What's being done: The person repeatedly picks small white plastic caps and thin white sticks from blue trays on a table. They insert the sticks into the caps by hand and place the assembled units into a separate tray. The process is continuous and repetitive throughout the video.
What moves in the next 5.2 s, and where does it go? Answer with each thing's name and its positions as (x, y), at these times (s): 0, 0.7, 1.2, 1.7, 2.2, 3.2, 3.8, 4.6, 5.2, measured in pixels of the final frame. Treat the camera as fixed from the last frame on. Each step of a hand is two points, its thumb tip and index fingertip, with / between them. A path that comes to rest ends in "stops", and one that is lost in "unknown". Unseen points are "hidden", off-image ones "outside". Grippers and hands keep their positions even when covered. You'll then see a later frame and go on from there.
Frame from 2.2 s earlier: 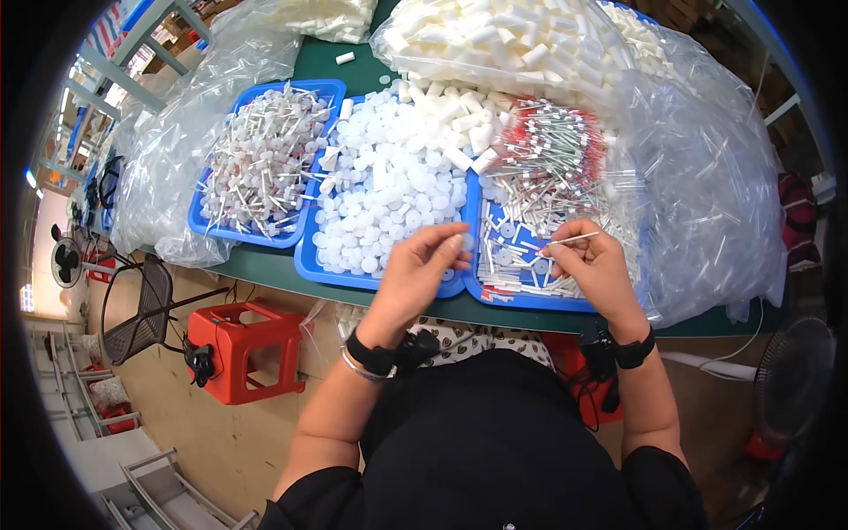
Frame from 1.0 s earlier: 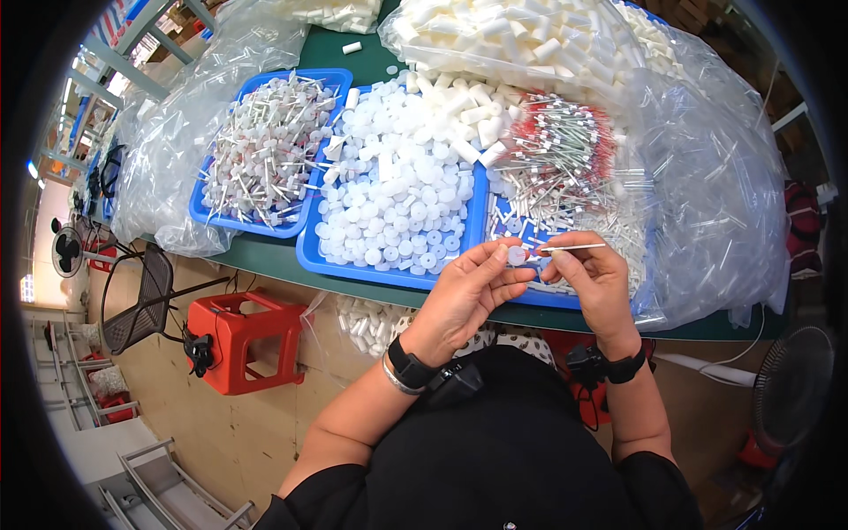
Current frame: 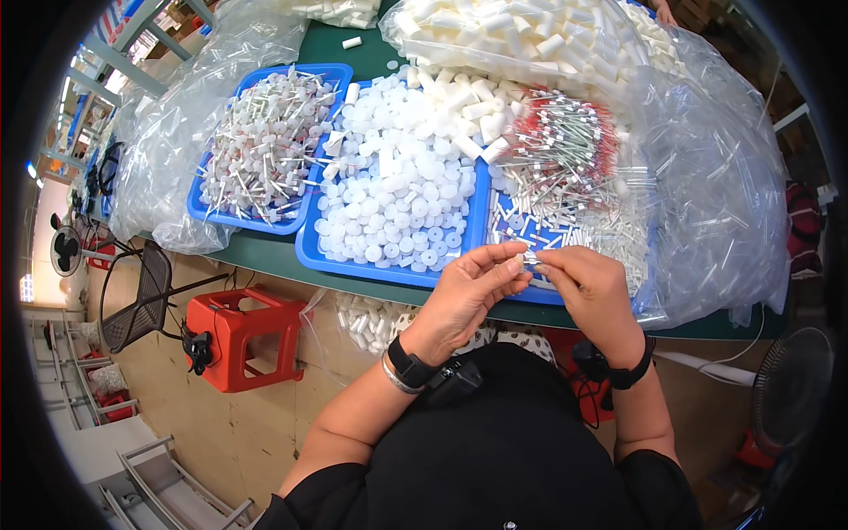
translucent white plastic cap: (518, 262) (513, 265) (502, 249) (501, 246) (498, 245) (458, 211) hidden hidden hidden
thin white stick: (534, 261) (518, 271) (516, 260) (523, 257) (520, 254) (472, 218) hidden hidden hidden
left hand: (512, 259)/(522, 248) (497, 255)/(515, 253) (488, 245)/(504, 241) (487, 240)/(503, 236) (483, 241)/(497, 237) (435, 208)/(445, 197) (454, 265)/(457, 252) (479, 241)/(495, 237) (480, 245)/(495, 240)
right hand: (549, 270)/(545, 258) (541, 278)/(531, 259) (580, 276)/(574, 272) (555, 273)/(556, 262) (552, 270)/(552, 260) (529, 265)/(531, 249) (515, 256)/(520, 245) (537, 273)/(539, 270) (541, 268)/(546, 265)

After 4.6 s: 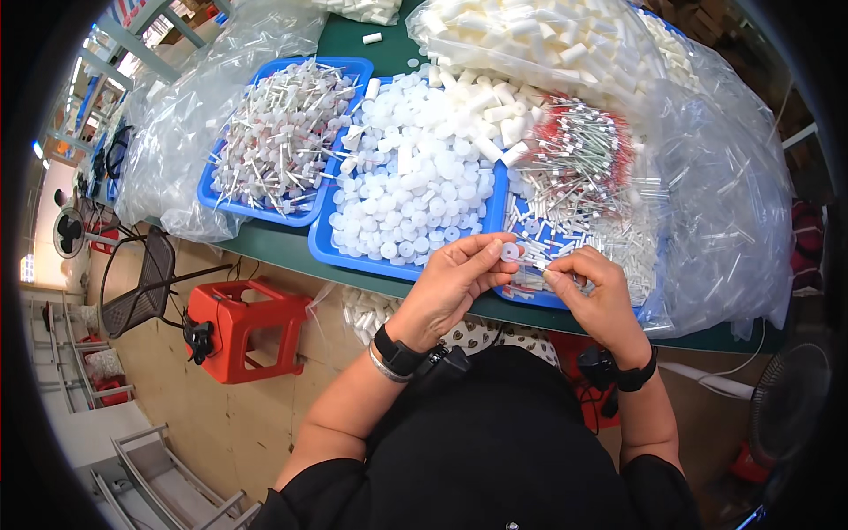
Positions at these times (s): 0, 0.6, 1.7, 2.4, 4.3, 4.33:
translucent white plastic cap: (510, 252) (508, 255) (528, 267) (508, 244) hidden hidden
thin white stick: (538, 269) (535, 265) (535, 268) (524, 257) hidden hidden
left hand: (496, 243)/(511, 240) (497, 247)/(511, 242) (517, 259)/(533, 259) (491, 239)/(506, 237) (396, 176)/(396, 162) (435, 204)/(439, 192)
right hand: (552, 278)/(554, 275) (556, 273)/(561, 270) (549, 278)/(547, 270) (575, 275)/(578, 276) (544, 241)/(542, 233) (545, 242)/(541, 235)

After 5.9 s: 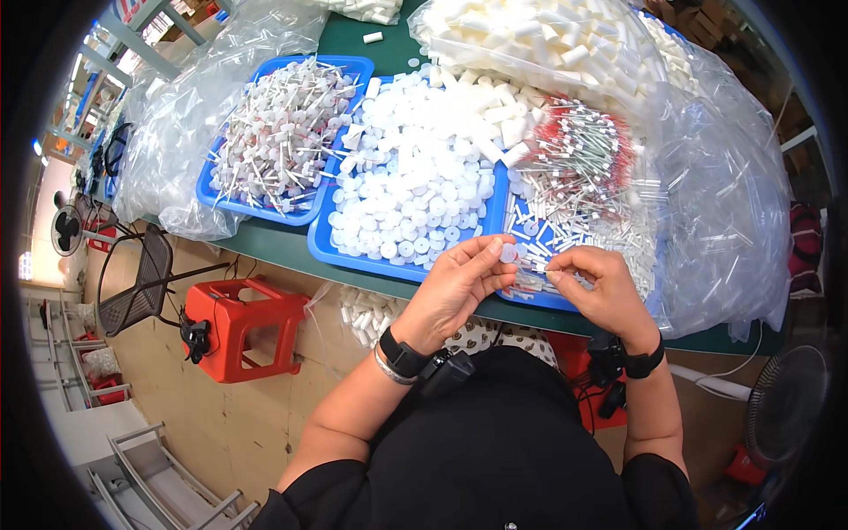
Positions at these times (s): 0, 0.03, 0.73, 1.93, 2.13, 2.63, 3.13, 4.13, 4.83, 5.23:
translucent white plastic cap: (509, 253) (509, 253) (522, 266) (497, 246) (502, 246) (506, 245) (507, 243) hidden hidden hidden
thin white stick: (543, 273) (543, 273) (534, 268) (514, 256) (520, 256) (529, 258) (529, 256) hidden hidden hidden
left hand: (494, 242)/(511, 241) (494, 242)/(511, 241) (512, 260)/(526, 257) (485, 241)/(500, 239) (487, 241)/(501, 239) (496, 240)/(509, 239) (494, 238)/(505, 235) (283, 108)/(306, 102) (453, 244)/(458, 237) (458, 249)/(458, 247)
right hand: (557, 275)/(557, 272) (557, 275)/(557, 272) (548, 276)/(550, 270) (574, 277)/(572, 276) (573, 273)/(568, 267) (557, 273)/(562, 265) (559, 270)/(564, 263) (602, 237)/(598, 217) (587, 231)/(578, 226) (590, 245)/(589, 241)

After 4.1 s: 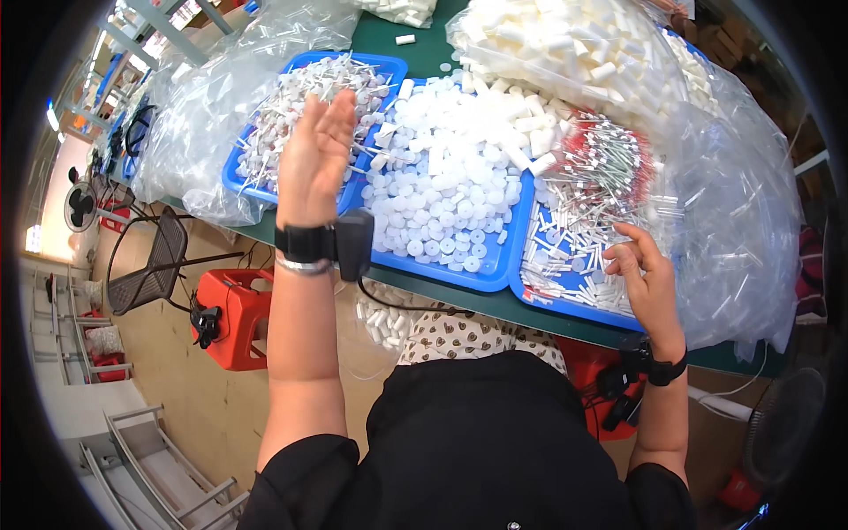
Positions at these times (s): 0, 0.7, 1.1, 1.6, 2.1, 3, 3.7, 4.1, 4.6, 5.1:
translucent white plastic cap: hidden hidden hidden hidden hidden (545, 274) (547, 272) (552, 275) (553, 273) (529, 253)
thin white stick: hidden hidden hidden (645, 241) (635, 248) (605, 259) (587, 277) (562, 276) (560, 275) (549, 267)
left hand: (320, 101)/(342, 97) (477, 246)/(482, 240) (481, 252)/(481, 250) (480, 251)/(483, 248) (484, 240)/(488, 233) (534, 264)/(552, 262) (538, 266)/(552, 260) (543, 273)/(559, 270) (543, 267)/(560, 269) (518, 248)/(531, 247)
right hand: (620, 249)/(618, 229) (606, 243)/(597, 237) (609, 256)/(608, 252) (648, 240)/(642, 236) (644, 247)/(637, 244) (615, 256)/(608, 255) (587, 282)/(587, 276) (568, 289)/(568, 282) (566, 287)/(565, 274) (581, 291)/(581, 289)

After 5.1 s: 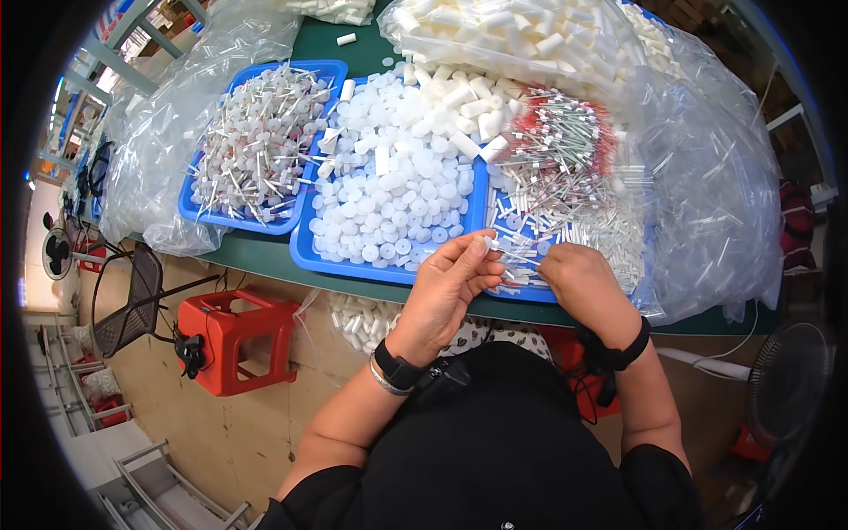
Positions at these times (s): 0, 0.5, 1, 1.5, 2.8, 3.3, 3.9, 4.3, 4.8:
thin white stick: hidden hidden hidden hidden hidden (563, 256) (525, 269) stops
left hand: (475, 240)/(491, 236) (473, 236)/(490, 230) (476, 239)/(492, 233) (471, 239)/(488, 232) (444, 255)/(448, 236) (441, 246)/(442, 241) (474, 240)/(494, 243) (483, 251)/(498, 242) (483, 254)/(498, 244)
right hand: (551, 275)/(551, 273) (552, 264)/(553, 255) (551, 264)/(553, 255) (548, 264)/(551, 254) (577, 237)/(571, 232) (570, 255)/(580, 249) (540, 270)/(549, 270) stops

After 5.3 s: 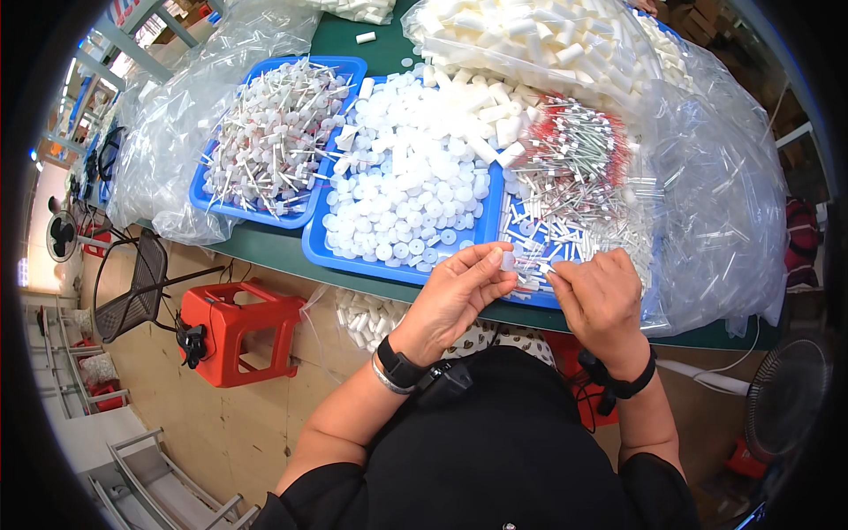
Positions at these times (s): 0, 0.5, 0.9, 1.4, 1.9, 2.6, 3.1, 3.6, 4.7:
translucent white plastic cap: (507, 261) (506, 255) (507, 258) (512, 262) (522, 267) (503, 241) (500, 250) (498, 246) hidden
thin white stick: (542, 268) (538, 278) (539, 278) (540, 273) (535, 273) (522, 249) (520, 264) (524, 258) hidden
left hand: (494, 253)/(509, 249) (492, 248)/(507, 244) (495, 252)/(509, 246) (501, 257)/(512, 248) (509, 261)/(523, 254) (487, 239)/(503, 234) (490, 248)/(502, 242) (486, 245)/(497, 236) (252, 107)/(270, 100)
right hand: (558, 277)/(564, 272) (553, 288)/(556, 278) (555, 285)/(557, 277) (555, 281)/(560, 276) (549, 281)/(555, 278) (575, 256)/(572, 252) (575, 280)/(578, 283) (562, 279)/(565, 272) (566, 244)/(554, 237)

